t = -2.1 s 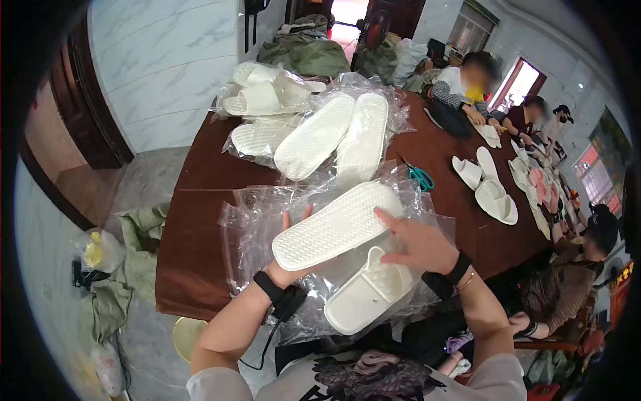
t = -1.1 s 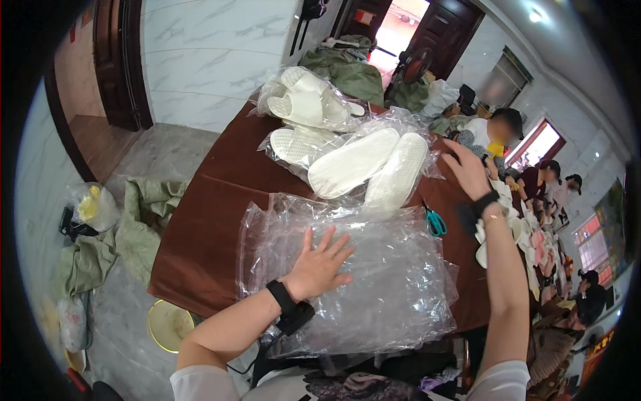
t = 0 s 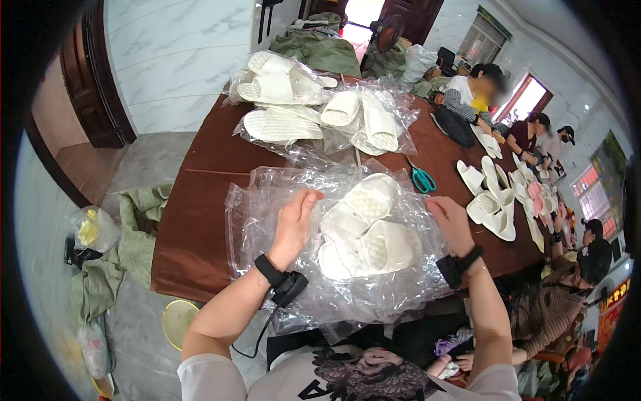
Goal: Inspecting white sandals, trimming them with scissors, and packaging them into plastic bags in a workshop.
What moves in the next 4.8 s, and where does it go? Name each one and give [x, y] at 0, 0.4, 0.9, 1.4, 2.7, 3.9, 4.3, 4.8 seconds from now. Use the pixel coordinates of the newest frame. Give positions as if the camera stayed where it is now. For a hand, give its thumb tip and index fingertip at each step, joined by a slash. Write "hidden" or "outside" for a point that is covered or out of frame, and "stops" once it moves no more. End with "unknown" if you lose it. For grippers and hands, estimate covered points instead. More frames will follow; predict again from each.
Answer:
white sandal: [359, 208] [359, 208] [447, 154] [472, 171] [450, 203] stops
white sandal: [371, 253] [367, 252] [454, 185] [477, 136] [446, 230] stops
clear plastic bag: [369, 229] [366, 229] [452, 168] [496, 120] [334, 231] [331, 241] [331, 241] hidden
white sandal: [379, 120] [379, 120] [379, 120] [379, 120] [379, 120] [379, 120] [382, 107] [359, 205]
white sandal: [342, 108] [342, 108] [342, 108] [342, 108] [342, 108] [342, 108] [343, 108] [393, 133]
clear plastic bag: [369, 115] [369, 115] [369, 115] [369, 115] [369, 115] [363, 111] [370, 104] [423, 120]
left hand: [311, 194]/[316, 194] [316, 209]/[320, 204] [321, 212]/[326, 206] [319, 217]/[324, 210] [291, 190]/[294, 178] [365, 230]/[365, 223] [364, 222]/[364, 220] [359, 223]/[364, 210]
right hand: [434, 205]/[431, 201] [407, 202]/[415, 197] [492, 123]/[494, 122] [542, 91]/[538, 74] [414, 210]/[415, 211] [366, 148]/[353, 125] [412, 68]/[404, 61] [463, 65]/[450, 69]

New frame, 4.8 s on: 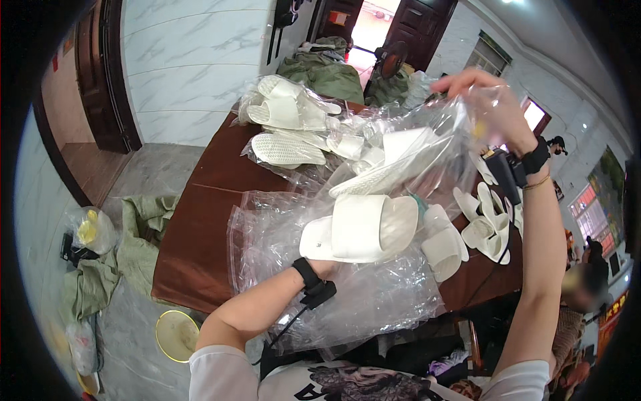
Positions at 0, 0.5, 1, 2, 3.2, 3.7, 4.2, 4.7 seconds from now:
white sandal: [359, 229] [370, 217] [381, 188] [358, 199] [352, 176] [337, 160] [334, 167] [367, 209]
white sandal: [393, 162] [420, 144] [407, 123] [415, 179] [398, 209] [402, 188] [330, 178] [330, 178]
clear plastic bag: [421, 150] [450, 142] [442, 124] [429, 180] [423, 192] [436, 171] [468, 226] [363, 267]
left hand: [357, 246]/[362, 234] [342, 216]/[359, 214] [334, 198]/[359, 202] [320, 194]/[335, 192] [303, 184]/[319, 179] [283, 172]/[301, 166] [298, 176]/[316, 175] [350, 225]/[359, 220]
right hand: [460, 99]/[447, 103] [486, 61]/[471, 59] [489, 57]/[479, 56] [492, 180]/[486, 179] [458, 229]/[444, 205] [479, 220]/[474, 206] [500, 194]/[497, 179] [403, 201]/[395, 184]

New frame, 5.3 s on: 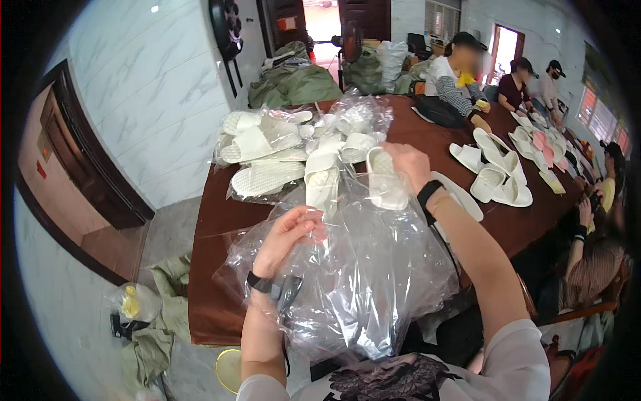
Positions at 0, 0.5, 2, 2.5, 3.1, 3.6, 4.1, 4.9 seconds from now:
white sandal: [461, 197] [461, 197] [499, 160] [491, 160] stops
white sandal: [387, 177] [419, 186] [419, 186] [418, 165] [412, 87] [434, 202] [432, 211] [432, 211]
white sandal: [322, 180] [322, 180] [342, 188] [342, 189] [347, 138] [392, 229] [376, 232] [380, 233]
teal scissors: [411, 179] [411, 179] [411, 179] [411, 179] [411, 179] [411, 179] [406, 173] [432, 142]
left hand: [313, 223]/[320, 214] [320, 229]/[325, 214] [362, 202]/[366, 199] [356, 199]/[360, 191] [404, 215]/[413, 206] [373, 182]/[385, 184] [397, 218]/[398, 207] [403, 231]/[402, 228]
right hand: [391, 162]/[384, 151] [427, 200]/[414, 189] [471, 184]/[473, 173] [422, 149]/[418, 143] [411, 51]/[402, 42] [435, 179]/[429, 172] [413, 172]/[413, 167] [431, 144]/[436, 139]

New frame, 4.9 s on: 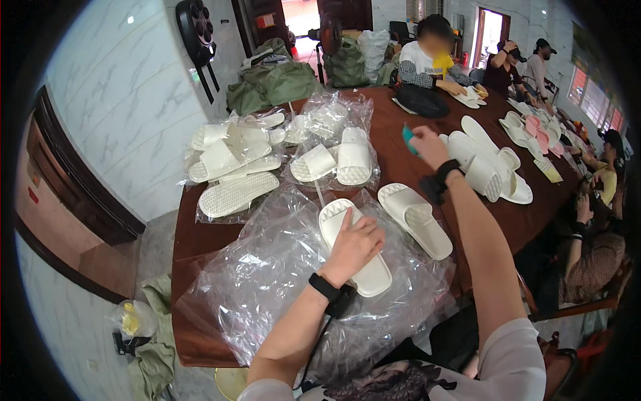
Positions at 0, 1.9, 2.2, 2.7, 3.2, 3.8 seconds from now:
white sandal: [355, 248] [340, 243] [340, 243] [340, 243] [340, 243] [351, 232]
teal scissors: [410, 138] [462, 234] stops
left hand: [380, 244]/[378, 241] [178, 170]/[192, 155] [81, 285]/[83, 273] [206, 384]/[205, 381] [173, 294]/[180, 277] [339, 233]/[320, 221]
right hand: [409, 142]/[414, 135] [341, 338]/[318, 313] [344, 333]/[318, 306] [344, 329]/[317, 305] [365, 283]/[346, 268] [414, 210]/[393, 193]

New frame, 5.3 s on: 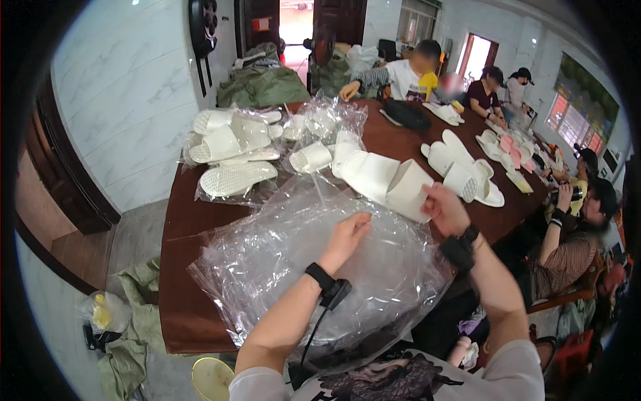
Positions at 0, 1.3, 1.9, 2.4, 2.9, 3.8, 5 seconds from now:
white sandal: [393, 186] [460, 172] stops
white sandal: [369, 170] [456, 160] stops
stack of clear plastic bags: [320, 271] [321, 264] [299, 264] [300, 267] [319, 270] [342, 261] [348, 259]
left hand: [367, 225]/[367, 213] [272, 289]/[264, 252] [215, 269]/[214, 255] [209, 246]/[205, 236] [232, 256]/[224, 240] [254, 255]/[253, 224] [349, 217]/[346, 199]
right hand: [426, 186]/[430, 192] [392, 261]/[387, 244] [459, 295]/[449, 296] [422, 353]/[409, 351] [423, 350]/[413, 347] [447, 285]/[445, 283] [427, 301]/[427, 290]

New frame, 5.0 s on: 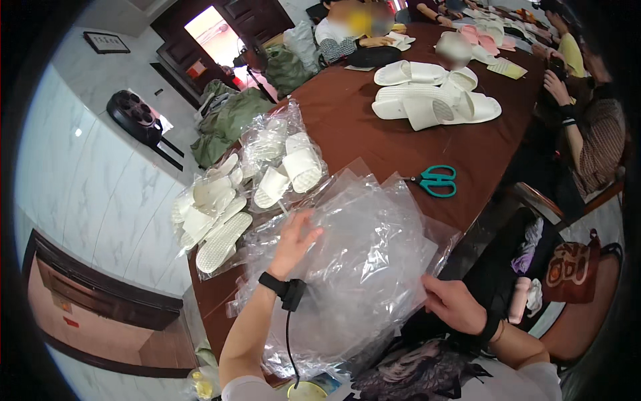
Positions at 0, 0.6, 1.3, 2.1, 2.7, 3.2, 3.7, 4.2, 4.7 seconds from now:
stack of clear plastic bags: [346, 269] [313, 278] [299, 276] [286, 291] stops
bagged pair of white sandals: [288, 172] [288, 172] [290, 170] [246, 186] [258, 307] [251, 310] [293, 301] [305, 282] [304, 278]
left hand: [322, 233]/[313, 215] [296, 232]/[280, 216] [302, 167]/[292, 153] [210, 178]/[219, 179] [215, 333]/[213, 324] [227, 331]/[213, 328] [271, 345]/[272, 338] [286, 317]/[283, 292] [294, 313]/[293, 283]
right hand: [425, 299]/[422, 284] [379, 285]/[379, 274] [379, 279]/[367, 265] [277, 184]/[278, 143] [309, 224]/[307, 219] [309, 267]/[289, 265] [353, 249]/[339, 247] [355, 252]/[341, 248] [350, 252]/[340, 249]

